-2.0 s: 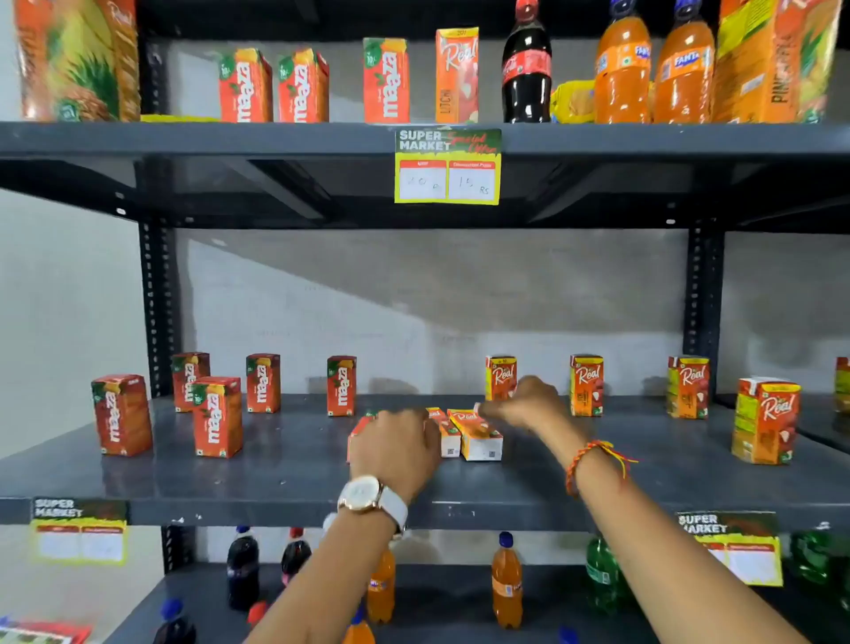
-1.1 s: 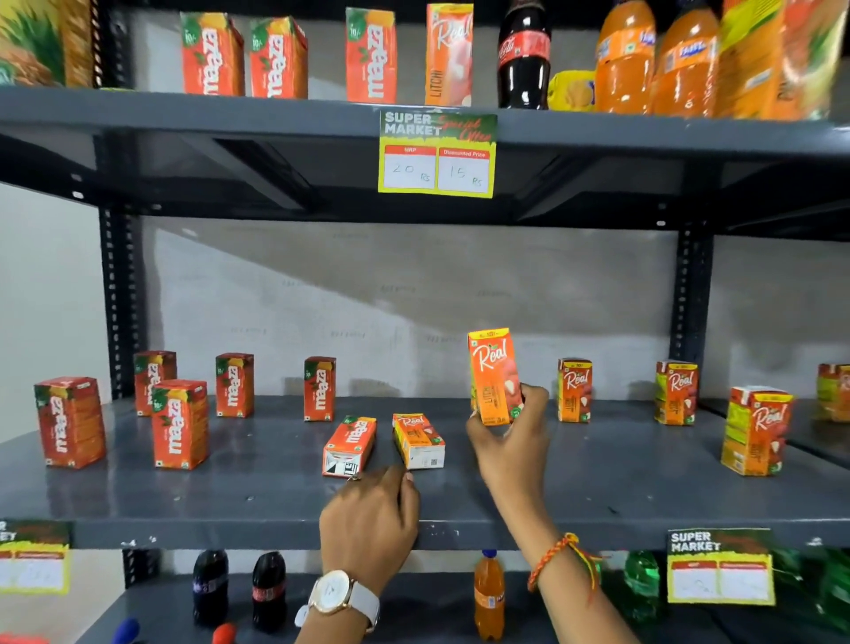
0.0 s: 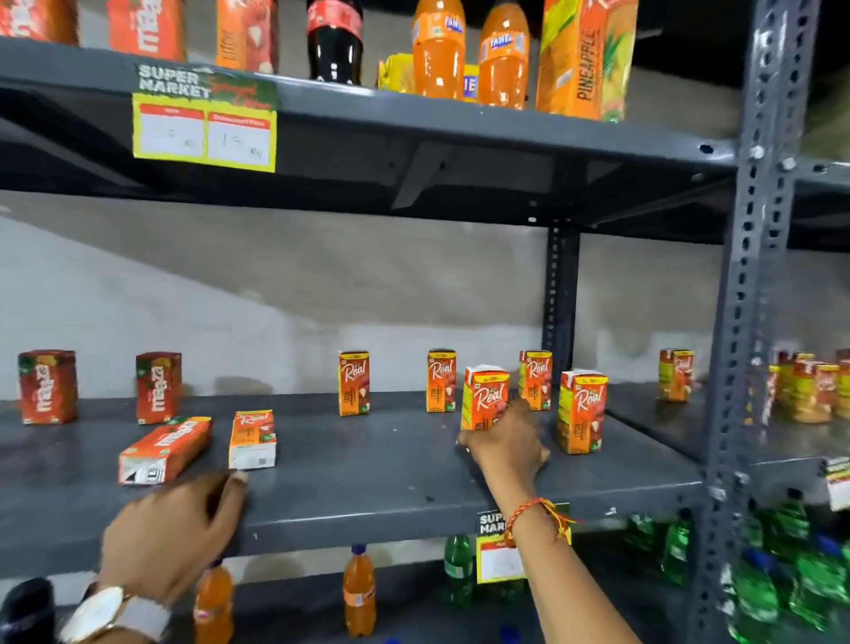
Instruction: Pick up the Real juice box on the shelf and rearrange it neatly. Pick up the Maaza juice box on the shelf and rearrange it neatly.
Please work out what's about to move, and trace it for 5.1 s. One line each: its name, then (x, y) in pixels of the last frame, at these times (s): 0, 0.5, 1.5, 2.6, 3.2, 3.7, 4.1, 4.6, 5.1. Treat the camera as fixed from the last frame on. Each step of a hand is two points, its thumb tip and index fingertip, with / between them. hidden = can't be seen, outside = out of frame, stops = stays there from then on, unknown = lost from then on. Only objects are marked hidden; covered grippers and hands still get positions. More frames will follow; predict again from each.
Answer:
Real litchi juice box: (252, 438) (252, 438) (246, 440) (274, 394) (381, 405) (358, 415) (361, 418) (371, 418) (371, 418)
red Maaza juice box: (165, 449) (165, 449) (165, 449) (165, 449) (165, 449) (165, 449) (165, 449) (171, 439) (174, 430)
left hand: (242, 470)/(234, 487) (434, 475)/(427, 506) (183, 485)/(168, 522) (168, 504)/(183, 523) (325, 486)/(328, 515) (325, 487)/(329, 508) (328, 488)/(331, 508) (187, 439)/(120, 435) (162, 448)/(137, 465)
right hand: (461, 431)/(504, 414) (448, 440)/(494, 422) (220, 433)/(259, 444) (216, 422)/(287, 400) (348, 432)/(395, 418) (323, 451)/(377, 425) (359, 451)/(366, 440) (232, 448)/(238, 450) (173, 434)/(166, 464)

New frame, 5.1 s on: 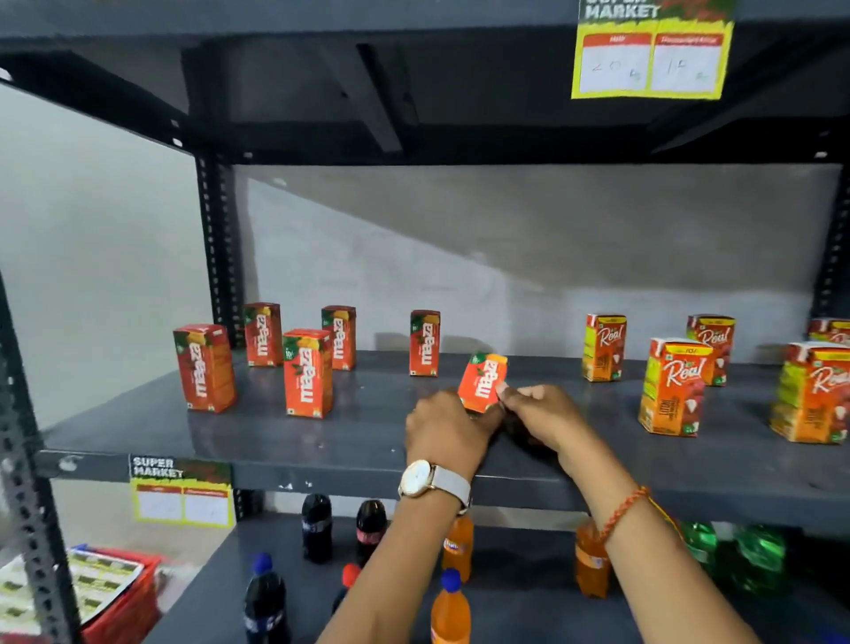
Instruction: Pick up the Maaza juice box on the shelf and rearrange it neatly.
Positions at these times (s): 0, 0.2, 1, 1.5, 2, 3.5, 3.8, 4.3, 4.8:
red Maaza juice box: (482, 382) (490, 368) (430, 366) (425, 378) (425, 378) (419, 379) (417, 377) (432, 376) (425, 377)
left hand: (501, 399)/(467, 412) (489, 391)/(471, 385) (418, 385)/(411, 372) (414, 392)/(399, 378) (420, 397)/(397, 374) (235, 386)/(188, 395) (227, 368)/(184, 349) (326, 399)/(287, 392) (325, 397)/(286, 394)
right hand: (495, 387)/(495, 414) (505, 385)/(501, 373) (523, 416)/(514, 413) (517, 434)/(518, 470) (514, 438)/(518, 472) (285, 400)/(317, 384) (377, 367)/(423, 354) (411, 420)/(435, 394) (414, 413)/(432, 391)

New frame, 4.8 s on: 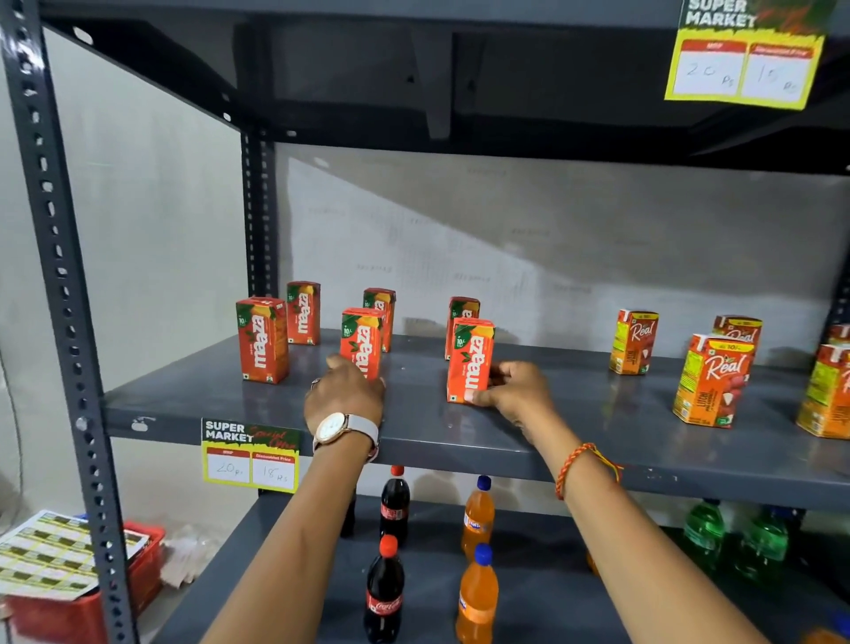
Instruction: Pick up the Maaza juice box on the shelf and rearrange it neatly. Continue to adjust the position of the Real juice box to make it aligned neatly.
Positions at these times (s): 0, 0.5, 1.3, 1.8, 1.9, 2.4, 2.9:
Real litchi juice box: (827, 390) (827, 390) (839, 393) (836, 394) (838, 394) outside (826, 383)
Real litchi juice box: (713, 380) (713, 380) (703, 373) (701, 374) (703, 374) (736, 383) (736, 383)
red Maaza juice box: (469, 361) (450, 359) stops
left hand: (380, 375)/(340, 370) (442, 356)/(395, 345) (733, 397)/(689, 395) (735, 408)/(685, 400) (742, 410)/(685, 401) outside/(800, 368) outside/(793, 402)
right hand: (464, 394)/(478, 375) (632, 370)/(624, 365) (839, 425)/(837, 403) (842, 424)/(838, 402) (842, 425)/(837, 402) outside outside

